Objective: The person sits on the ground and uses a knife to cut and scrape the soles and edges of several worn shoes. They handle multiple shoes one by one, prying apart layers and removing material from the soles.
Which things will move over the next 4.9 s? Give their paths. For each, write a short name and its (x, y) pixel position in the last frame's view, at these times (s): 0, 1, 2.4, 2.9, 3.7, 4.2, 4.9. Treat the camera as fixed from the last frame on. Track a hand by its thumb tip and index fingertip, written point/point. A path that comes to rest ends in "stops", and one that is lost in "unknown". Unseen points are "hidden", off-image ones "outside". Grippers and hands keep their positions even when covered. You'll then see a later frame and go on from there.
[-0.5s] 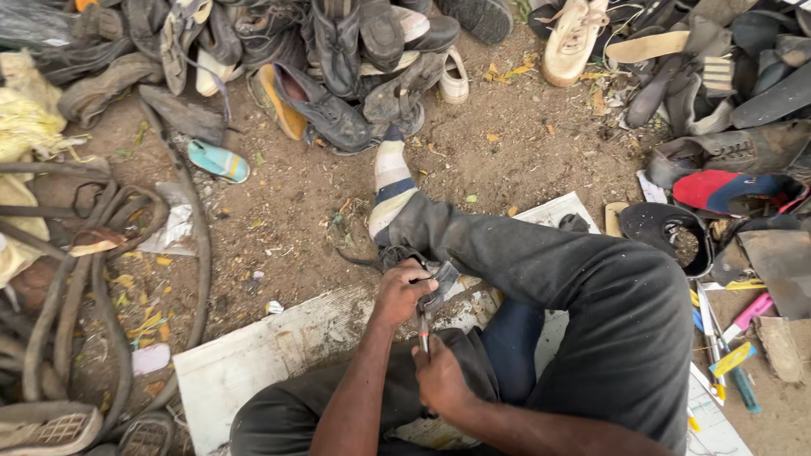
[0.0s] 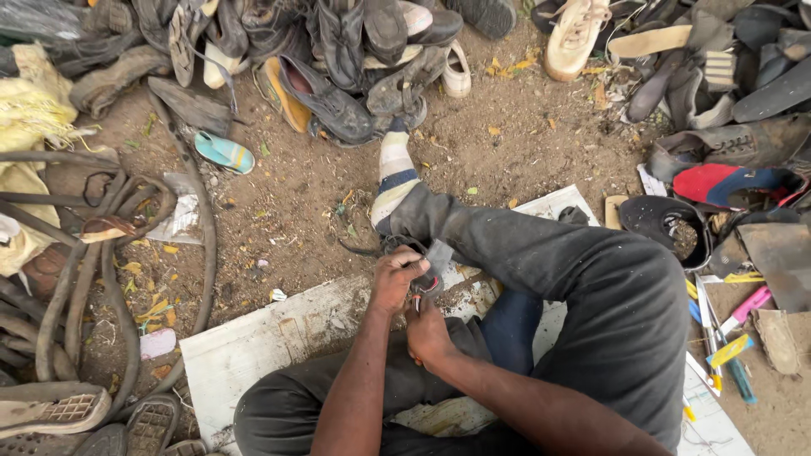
small black shoe (upper): (424, 270) (360, 279) (367, 272) (384, 258) (387, 272) stops
metal knife: (417, 305) (418, 275) (406, 306) (408, 318) (424, 323) (424, 328) (424, 347)
left hand: (433, 270)/(429, 267) (406, 255)/(396, 259) (357, 256)/(360, 257) (383, 269)/(367, 253) (388, 272)/(377, 259) (381, 269)/(370, 262) (378, 269)/(373, 266)
right hand: (411, 308)/(412, 314) (416, 286)/(419, 279) (413, 317)/(414, 302) (416, 336)/(417, 323) (431, 341)/(433, 328) (430, 344)/(431, 335) (422, 365)/(423, 346)

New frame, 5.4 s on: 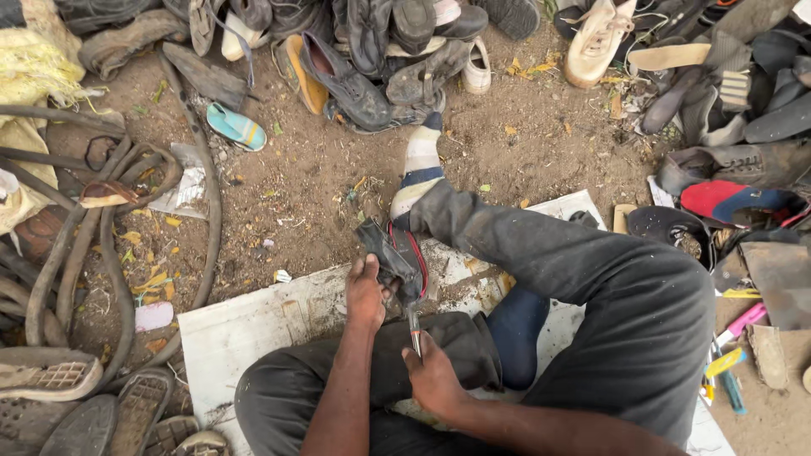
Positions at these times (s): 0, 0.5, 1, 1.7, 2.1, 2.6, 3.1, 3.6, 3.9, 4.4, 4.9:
small black shoe (upper): (392, 258) (386, 257) (373, 275) (376, 264) (363, 244) (347, 259) (342, 258) (348, 275) (345, 289) (347, 300) (344, 326)
metal knife: (414, 333) (404, 323) (422, 298) (399, 249) (390, 244) (380, 239) (377, 246) (389, 283) (410, 302) (393, 292) (410, 338)
blue insole with red edge: (413, 257) (411, 253) (402, 256) (350, 207) stops
left hand: (372, 252)/(379, 256) (360, 251)/(370, 255) (344, 252)/(352, 276) (347, 246)/(339, 265) (417, 238)/(397, 220) (374, 249)/(359, 247) (371, 251)/(362, 253) (361, 258)/(351, 256) (356, 268)/(346, 273) (358, 270)/(348, 280) (317, 301)/(310, 310)
right hand: (406, 335)/(410, 328) (397, 348)/(398, 344) (423, 309)/(425, 306) (413, 270)/(414, 259) (402, 299)/(403, 295) (392, 257)/(391, 238) (394, 271)/(392, 262) (400, 302)/(399, 290) (418, 311)/(413, 299) (394, 295)/(390, 277) (429, 357)/(415, 332)

